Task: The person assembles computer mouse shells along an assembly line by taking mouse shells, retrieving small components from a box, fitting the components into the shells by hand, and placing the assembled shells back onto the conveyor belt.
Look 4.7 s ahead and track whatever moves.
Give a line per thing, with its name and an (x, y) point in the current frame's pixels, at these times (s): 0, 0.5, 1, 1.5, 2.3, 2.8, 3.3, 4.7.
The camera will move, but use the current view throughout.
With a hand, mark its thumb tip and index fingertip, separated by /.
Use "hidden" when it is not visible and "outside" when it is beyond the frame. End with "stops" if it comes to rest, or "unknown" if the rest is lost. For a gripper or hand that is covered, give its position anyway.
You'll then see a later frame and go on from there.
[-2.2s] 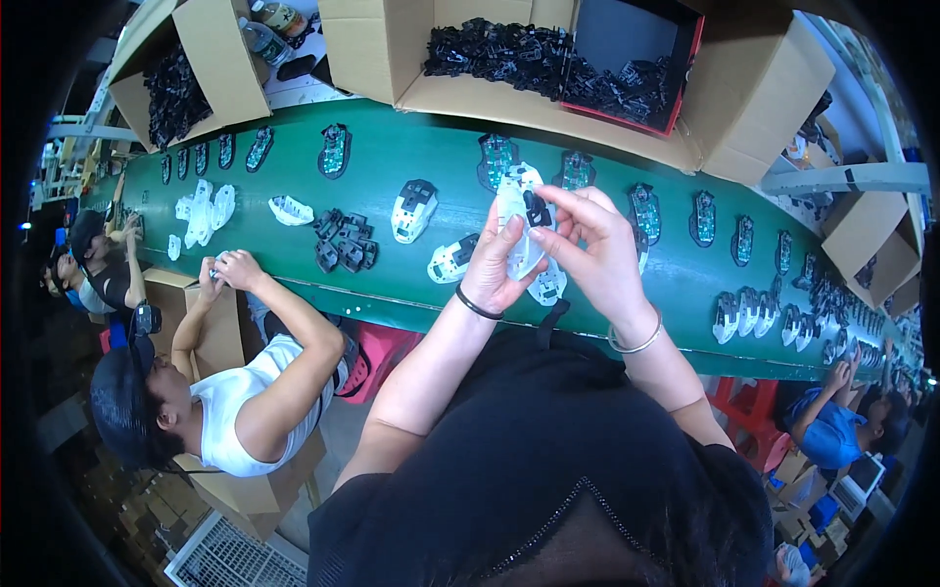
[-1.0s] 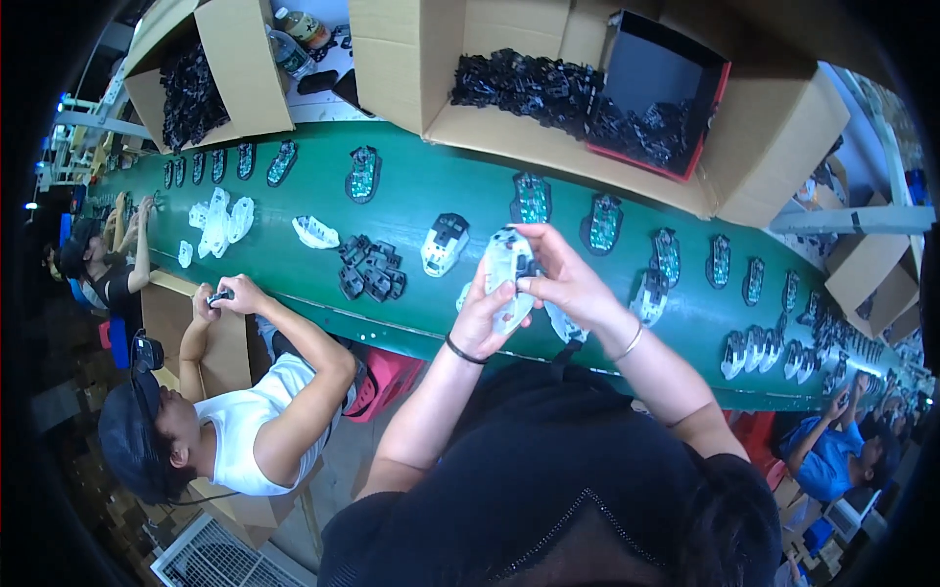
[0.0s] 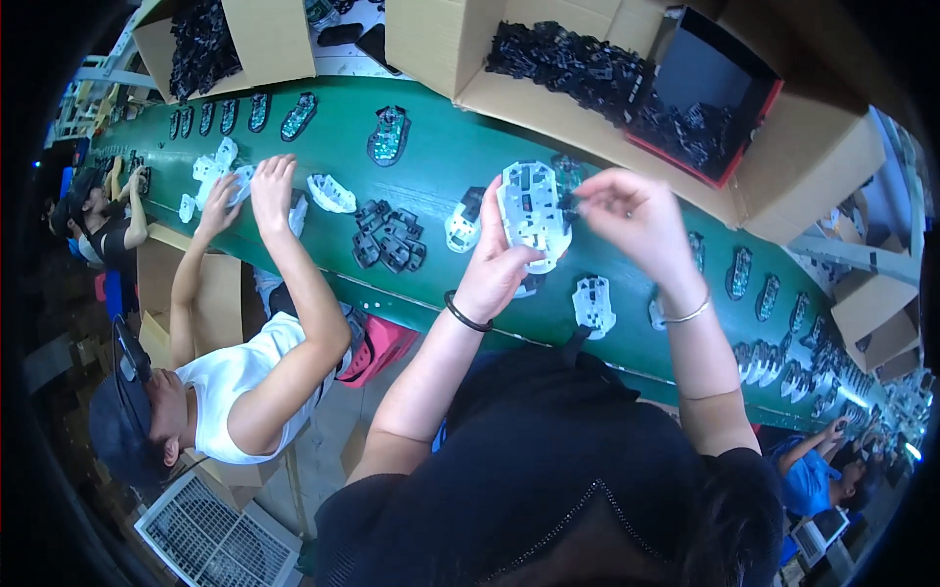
white mouse shell: (535, 216) (561, 271) (562, 254) (718, 315) (730, 366) stops
white mouse shell: (658, 313) (658, 313) (658, 313) (658, 313) (578, 261) (553, 214) (568, 242) (543, 262)
small black plastic insert: (570, 204) (558, 256) (557, 244) hidden hidden hidden hidden hidden
black side button piece: hidden hidden hidden hidden hidden (671, 118) (574, 230) (563, 255)
left hand: (539, 257)/(510, 174) (557, 272)/(544, 208) (547, 268)/(541, 204) (590, 291)/(594, 248) (565, 241)/(574, 237) (534, 194)/(547, 184) (552, 219)/(564, 197) (561, 294)/(543, 201)
right hand: (589, 205)/(583, 193) (572, 258)/(573, 245) (561, 267)/(582, 222) (707, 327)/(724, 311) (639, 217)/(636, 213) (683, 119)/(677, 109) (593, 267)/(590, 249) (568, 266)/(584, 236)

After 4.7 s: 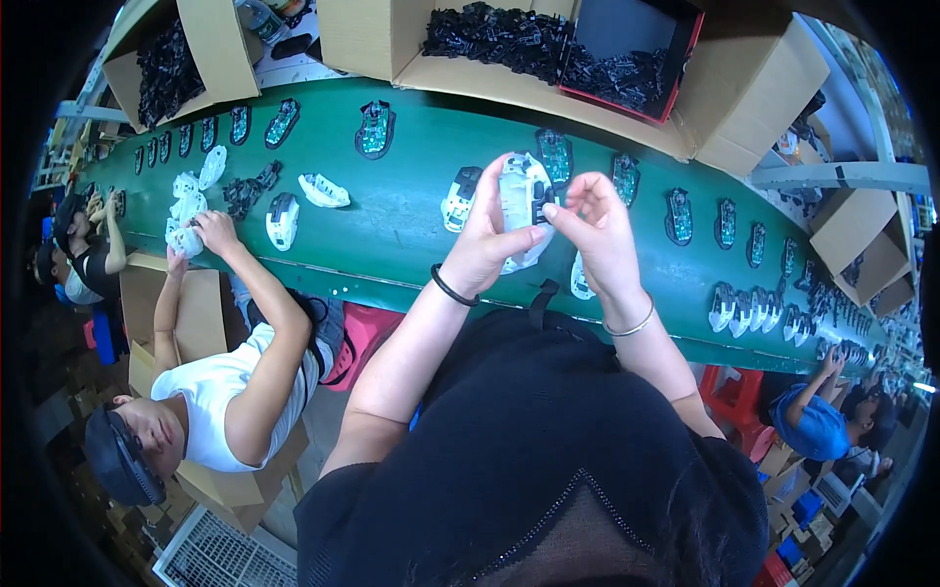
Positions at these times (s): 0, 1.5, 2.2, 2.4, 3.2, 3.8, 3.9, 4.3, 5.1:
white mouse shell: (524, 210) (417, 160) (451, 190) (450, 197) (435, 184) (491, 185) (510, 186) (722, 307) (724, 306)
white mouse shell: (582, 276) (582, 276) (582, 276) (582, 276) (582, 276) (582, 276) (582, 276) (582, 276) (489, 201)
white mouse shell: (461, 198) (461, 198) hidden hidden hidden hidden hidden (488, 196) (487, 200)
small black plastic insert: hidden (474, 52) (473, 199) (464, 201) (449, 188) (494, 188) (505, 188) hidden hidden
left hand: (546, 236)/(516, 157) (427, 171)/(407, 142) (473, 230)/(442, 149) (468, 232)/(444, 155) (461, 212)/(443, 148) (484, 214)/(471, 157) (499, 218)/(487, 160) (516, 258)/(523, 209) (474, 184)/(490, 177)
right hand: (549, 212)/(560, 183) (478, 53)/(480, 51) (484, 191)/(487, 183) (478, 198)/(477, 185) (473, 199)/(472, 186) (495, 212)/(508, 169) (511, 214)/(521, 175) (705, 305)/(721, 294) (511, 221)/(508, 178)

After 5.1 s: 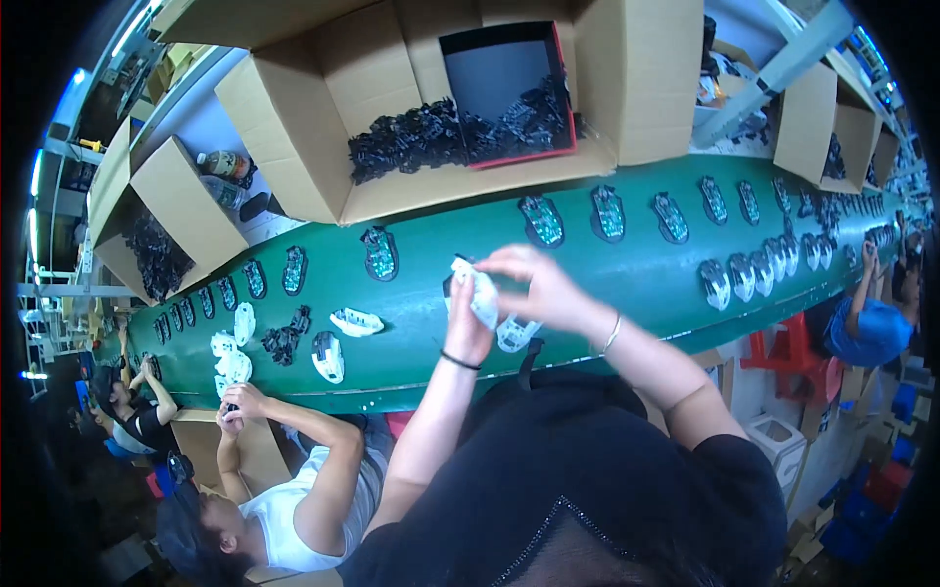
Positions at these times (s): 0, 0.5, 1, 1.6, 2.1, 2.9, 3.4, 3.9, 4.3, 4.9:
white mouse shell: (474, 292) (423, 298) (456, 276) (498, 297) (509, 309) (516, 292) (480, 304) (402, 288) (405, 274) (440, 308)
black side button piece: hidden hidden (519, 115) (496, 285) (507, 268) (528, 289) (490, 298) (420, 278) hidden hidden
small black plastic insert: hidden hidden hidden hidden hidden hidden hidden hidden (435, 170) (439, 308)
left hand: (460, 279)/(473, 265) (401, 281)/(425, 267) (430, 256)/(458, 242) (471, 273)/(492, 252) (479, 290)/(495, 272) (525, 314)/(502, 247) (495, 319)/(465, 265) (407, 292)/(402, 273) (414, 287)/(400, 253) (456, 317)/(432, 273)
right hand: (499, 301)/(482, 267) (482, 124)/(480, 125) (530, 107)/(525, 102) (528, 297)/(508, 286) (520, 309)/(508, 301) (525, 302)/(516, 256) (490, 310)/(479, 272) (426, 163)/(424, 158) (439, 166)/(435, 171) (452, 299)/(418, 295)

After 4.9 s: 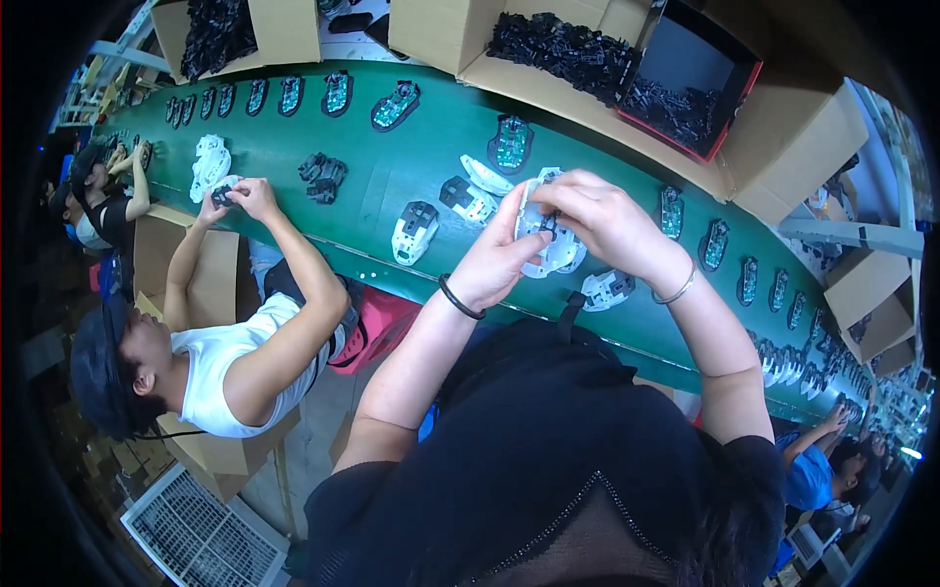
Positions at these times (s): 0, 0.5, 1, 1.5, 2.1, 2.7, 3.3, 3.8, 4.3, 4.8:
white mouse shell: (546, 223) (544, 218) (542, 212) (524, 212) (587, 224) (721, 338) stops
white mouse shell: (607, 289) (607, 289) (607, 289) (607, 289) (607, 289) (607, 289) (531, 242) (491, 194) (491, 184) (503, 203)
white mouse shell: (486, 175) (486, 175) (486, 175) (486, 175) (486, 175) (490, 181) (515, 255) stops
small black plastic insert: (549, 223) (548, 217) (544, 218) (534, 211) (583, 224) hidden hidden hidden hidden hidden
black side button piece: hidden hidden hidden hidden hidden hidden hidden hidden (655, 77) (512, 188)
left hand: (550, 240)/(542, 182) (552, 238)/(538, 172) (545, 238)/(537, 169) (525, 234)/(523, 173) (577, 254)/(562, 194) (503, 223)/(506, 205) (526, 220)/(538, 205) (475, 179)/(491, 176) (473, 165)/(501, 170) (503, 187)/(522, 174)
right hand: (565, 221)/(539, 198) (562, 236)/(557, 213) (556, 221)/(554, 207) (567, 222)/(585, 185) (593, 243)/(596, 214) (644, 288)/(672, 286) (539, 245)/(536, 195) (638, 77)/(642, 73) (658, 73)/(660, 68) (542, 190)/(531, 186)

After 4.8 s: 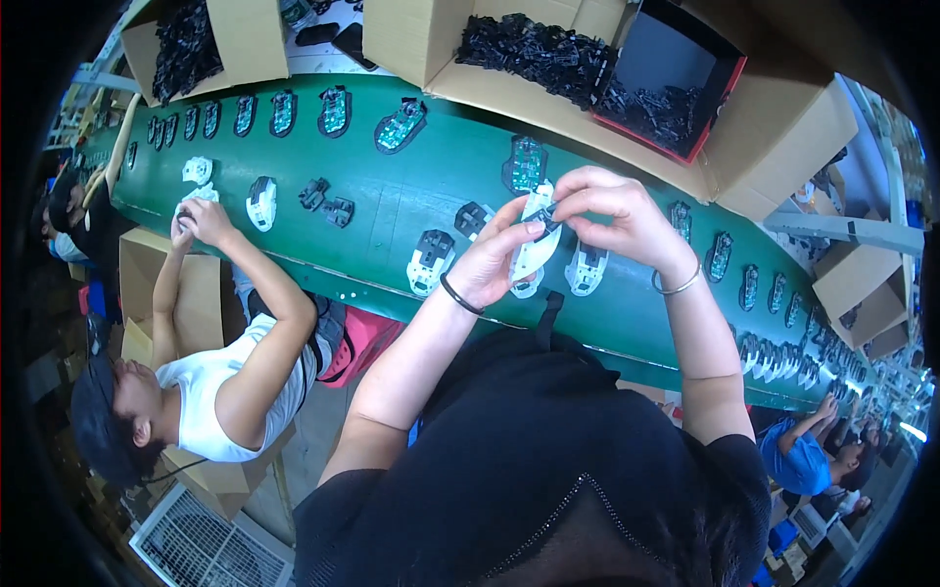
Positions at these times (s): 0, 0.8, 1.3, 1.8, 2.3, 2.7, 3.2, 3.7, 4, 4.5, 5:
white mouse shell: (533, 235) (516, 244) (511, 239) (456, 219) (417, 181) (450, 211) (426, 251) (426, 236) (422, 231) (424, 240) (427, 219)
black side button piece: (545, 220) (535, 233) (527, 226) (472, 222) hidden hidden hidden hidden hidden hidden hidden
small black plastic insert: hidden hidden hidden hidden (498, 62) (460, 212) (458, 219) (456, 225) (452, 218) (454, 214) (456, 211)
left hand: (531, 217)/(544, 200) (537, 254)/(515, 192) (512, 237)/(511, 191) (446, 225)/(453, 183) (429, 198)/(416, 169) (458, 240)/(457, 173) (463, 255)/(451, 196) (464, 241)/(456, 185) (460, 239)/(450, 183) (465, 241)/(455, 189) (454, 238)/(445, 186)
right hand: (574, 222)/(565, 218) (543, 240)/(538, 214) (521, 243)/(520, 184) (487, 174)/(483, 146) (506, 60)/(501, 52) (494, 214)/(479, 208) (486, 258)/(475, 251) (464, 219)/(461, 208) (466, 221)/(469, 211) (480, 219)/(479, 212) (465, 232)/(470, 193)

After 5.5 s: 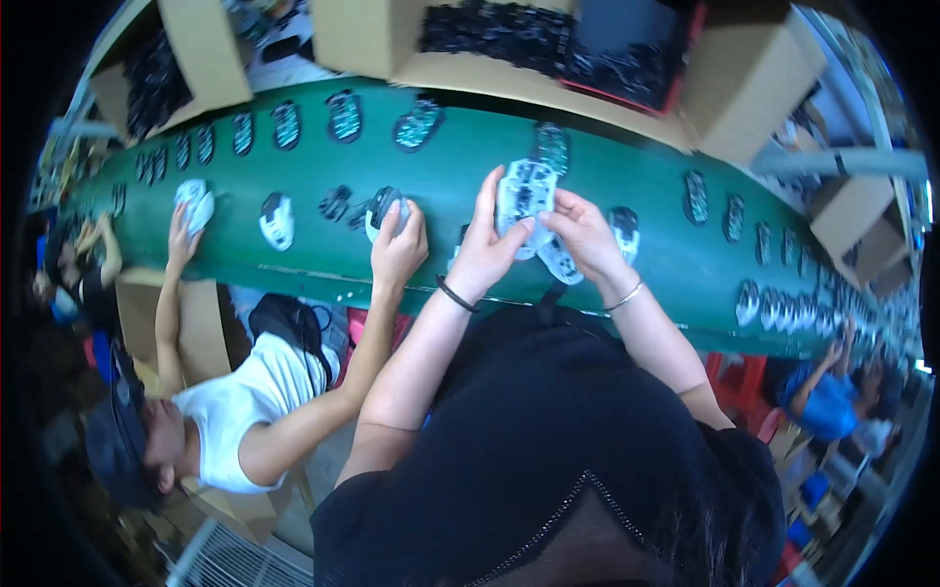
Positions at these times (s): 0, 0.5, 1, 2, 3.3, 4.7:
white mouse shell: (526, 203) (728, 293) (724, 298) (724, 298) (724, 298) hidden
white mouse shell: (623, 235) (623, 235) (505, 216) (433, 209) (434, 215) (384, 205)
black side button piece: hidden hidden hidden hidden (452, 208) (401, 207)
left hand: (522, 221)/(499, 170) (483, 249)/(485, 211) (496, 200)/(501, 185) (423, 193)/(424, 181) (456, 227)/(426, 175) (380, 207)/(389, 182)
right hand: (539, 218)/(529, 191) (705, 285)/(725, 281) (544, 196)/(539, 173) (626, 46)/(622, 38) (466, 209)/(461, 166) (448, 45)/(445, 44)

